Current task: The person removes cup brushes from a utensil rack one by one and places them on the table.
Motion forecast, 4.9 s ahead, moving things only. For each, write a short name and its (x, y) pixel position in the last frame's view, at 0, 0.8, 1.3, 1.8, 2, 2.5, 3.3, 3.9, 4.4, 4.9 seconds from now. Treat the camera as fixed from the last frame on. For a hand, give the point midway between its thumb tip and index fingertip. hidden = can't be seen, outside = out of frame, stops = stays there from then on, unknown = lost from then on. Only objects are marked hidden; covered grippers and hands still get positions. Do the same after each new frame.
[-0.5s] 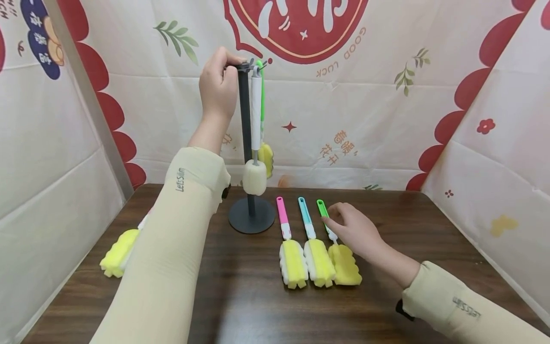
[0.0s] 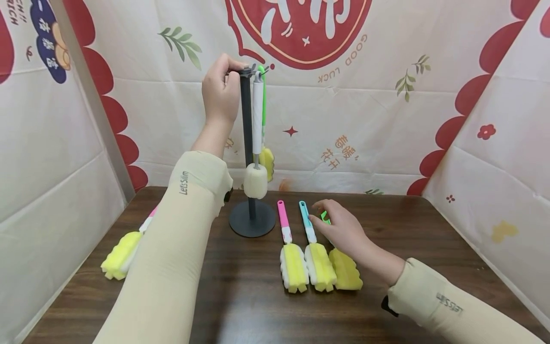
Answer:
right hand: (319, 214) (302, 203) (290, 194) (280, 186) (277, 183) (268, 175) (261, 173) (267, 176) (271, 177) (275, 176)

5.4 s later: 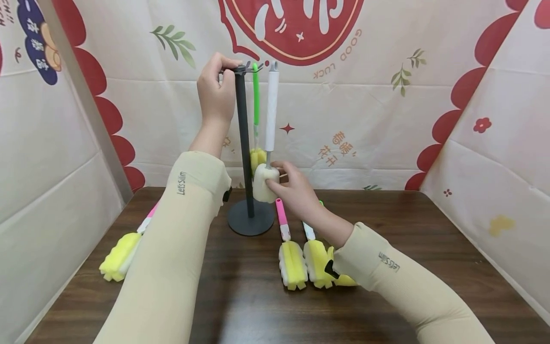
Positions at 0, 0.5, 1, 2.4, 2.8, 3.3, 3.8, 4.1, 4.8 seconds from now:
white-handled cup brush with white sponge: (270, 143) (284, 149) (299, 168) (343, 192) (347, 200) (352, 206) (354, 212) (358, 219) (359, 227)
right hand: (278, 174) (293, 179) (313, 197) (358, 217) (363, 223) (369, 230) (372, 234) (374, 238) (375, 243)

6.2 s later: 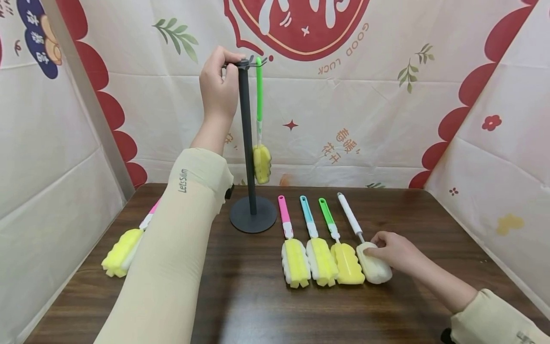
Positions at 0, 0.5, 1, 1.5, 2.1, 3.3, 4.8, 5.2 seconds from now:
left hand: (245, 62) (245, 61) (245, 61) (244, 62) (245, 63) (250, 60) (258, 63) (252, 64)
right hand: (377, 249) (376, 252) (375, 251) (374, 251) (374, 250) (362, 238) (341, 209) (339, 207)

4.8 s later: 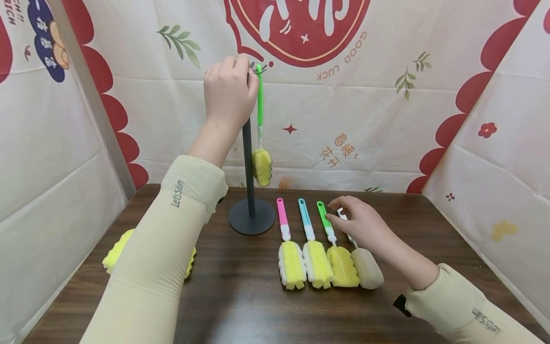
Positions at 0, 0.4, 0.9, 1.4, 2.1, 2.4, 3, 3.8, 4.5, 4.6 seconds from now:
left hand: (257, 71) (251, 72) (243, 70) stops
right hand: (336, 213) (335, 211) (324, 203) (311, 186) (291, 178) (289, 174) (279, 170) (274, 164) (268, 161) (268, 160)

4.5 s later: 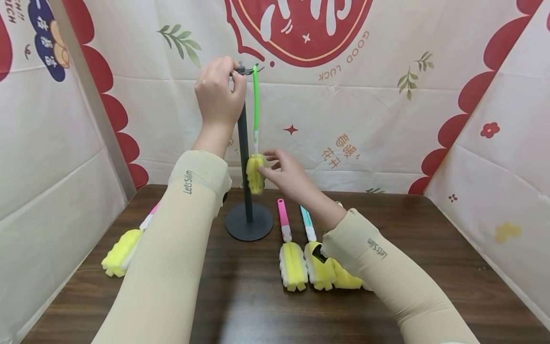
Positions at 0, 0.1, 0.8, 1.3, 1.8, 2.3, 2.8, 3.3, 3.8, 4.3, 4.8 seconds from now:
long green-handled cup brush with yellow sponge: (256, 132) (256, 132) (257, 132) (256, 133) (259, 133) (261, 128) (266, 130) (281, 145) (290, 157) (302, 167) (318, 172)
right hand: (269, 161) (268, 161) (263, 159) (264, 163) (268, 162) (269, 158) (274, 162) (287, 174) (299, 186) (314, 196) (328, 201)

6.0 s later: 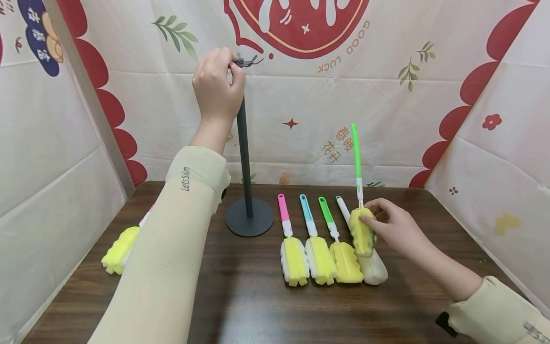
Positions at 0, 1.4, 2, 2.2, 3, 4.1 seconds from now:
long green-handled cup brush with yellow sponge: (360, 191) (379, 207) (383, 213) (384, 218) (382, 225) (382, 231)
right hand: (370, 213) (390, 222) (395, 228) (396, 231) (396, 236) (397, 240)

